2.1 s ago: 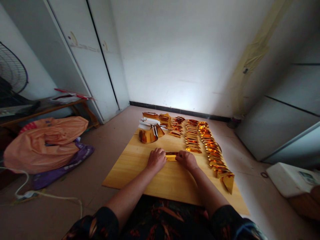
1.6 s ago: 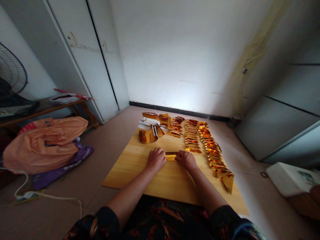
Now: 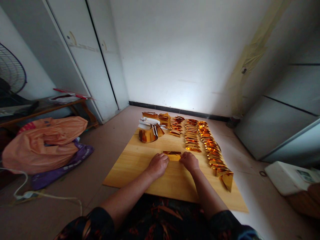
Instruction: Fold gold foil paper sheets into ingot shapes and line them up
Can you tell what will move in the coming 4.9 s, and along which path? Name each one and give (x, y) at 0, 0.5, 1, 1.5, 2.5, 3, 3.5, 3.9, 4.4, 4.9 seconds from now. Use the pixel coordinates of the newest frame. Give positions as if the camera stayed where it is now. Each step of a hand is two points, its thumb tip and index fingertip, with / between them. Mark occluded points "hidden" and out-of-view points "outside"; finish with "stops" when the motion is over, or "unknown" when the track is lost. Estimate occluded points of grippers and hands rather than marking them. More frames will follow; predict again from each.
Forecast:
left hand: (167, 163)/(169, 164) (168, 162)/(168, 164) (168, 158)/(170, 156) (169, 160)/(168, 161) (168, 161)/(166, 158) (168, 162)/(170, 162) (169, 169)/(171, 164) stops
right hand: (182, 159)/(182, 160) (180, 157)/(177, 157) (178, 159)/(175, 158) (177, 161)/(177, 163) (178, 161)/(177, 161) (179, 165)/(177, 164) (180, 168)/(177, 166) (185, 161)/(179, 159) (179, 157)/(175, 156) (175, 160)/(174, 160)

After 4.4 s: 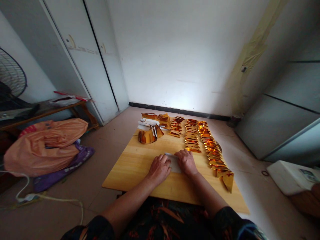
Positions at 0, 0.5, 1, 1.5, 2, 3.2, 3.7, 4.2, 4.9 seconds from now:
left hand: (170, 167)/(171, 164) (169, 168)/(170, 165) (169, 168)/(172, 162) (169, 167)/(171, 163) (170, 167)/(171, 163) (168, 167)/(172, 161) (168, 167)/(171, 161) (165, 162)/(171, 158) (171, 165)/(171, 166)
right hand: (178, 157)/(175, 156) (174, 161)/(173, 161) (177, 161)/(175, 160) (177, 166)/(172, 162) (181, 168)/(177, 163) (174, 159)/(175, 162) (188, 160)/(186, 161) (177, 166)/(175, 166) (177, 167)/(175, 164)

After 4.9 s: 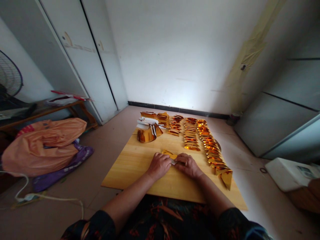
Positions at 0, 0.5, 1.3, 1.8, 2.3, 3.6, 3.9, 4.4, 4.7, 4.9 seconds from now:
left hand: (170, 164)/(170, 164) (169, 164)/(170, 164) (168, 164)/(172, 164) (167, 166)/(171, 164) (167, 166)/(172, 165) (166, 158)/(167, 161) (165, 163)/(168, 164) (160, 166)/(167, 164) stops
right hand: (176, 165)/(174, 162) (175, 160)/(176, 163) (177, 160)/(176, 160) (173, 159)/(176, 159) (175, 159)/(176, 158) (171, 166)/(167, 166) (170, 168)/(167, 166) (169, 166)/(167, 166) stops

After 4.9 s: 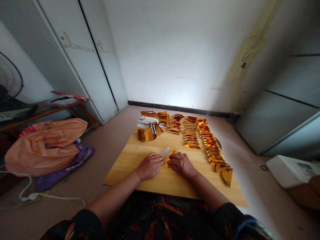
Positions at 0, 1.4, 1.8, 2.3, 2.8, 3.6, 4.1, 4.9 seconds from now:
right hand: (169, 164)/(168, 164) (166, 163)/(164, 161) (169, 163)/(165, 159) (169, 164)/(167, 163) (169, 164)/(167, 162) (169, 158)/(170, 161) (169, 158)/(170, 160) (174, 158)/(170, 157)

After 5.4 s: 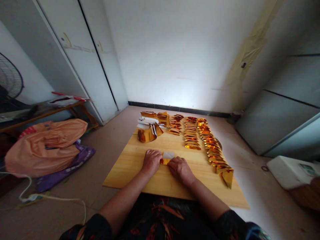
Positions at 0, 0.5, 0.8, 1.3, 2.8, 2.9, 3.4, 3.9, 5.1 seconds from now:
left hand: (161, 158)/(162, 161) (161, 161)/(163, 162) (161, 161)/(164, 163) (162, 166)/(165, 163) (164, 171)/(168, 164) (165, 171)/(168, 164) (160, 167)/(164, 165) (163, 164)/(164, 162) (161, 164)/(162, 164)
right hand: (170, 166)/(169, 168) (171, 165)/(172, 168) (171, 162)/(172, 164) (173, 162)/(171, 164) (175, 160)/(172, 158) (173, 159)/(172, 158) (169, 162)/(163, 159) (165, 164)/(162, 160) (169, 161)/(164, 160)

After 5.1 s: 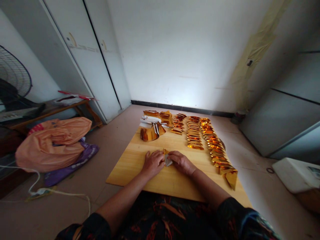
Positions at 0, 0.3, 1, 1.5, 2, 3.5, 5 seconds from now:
right hand: (171, 160)/(166, 159) (169, 163)/(166, 162) (168, 159)/(166, 160) (170, 161)/(167, 162) (169, 160)/(169, 160) (174, 157)/(172, 155) (170, 162)/(167, 162)

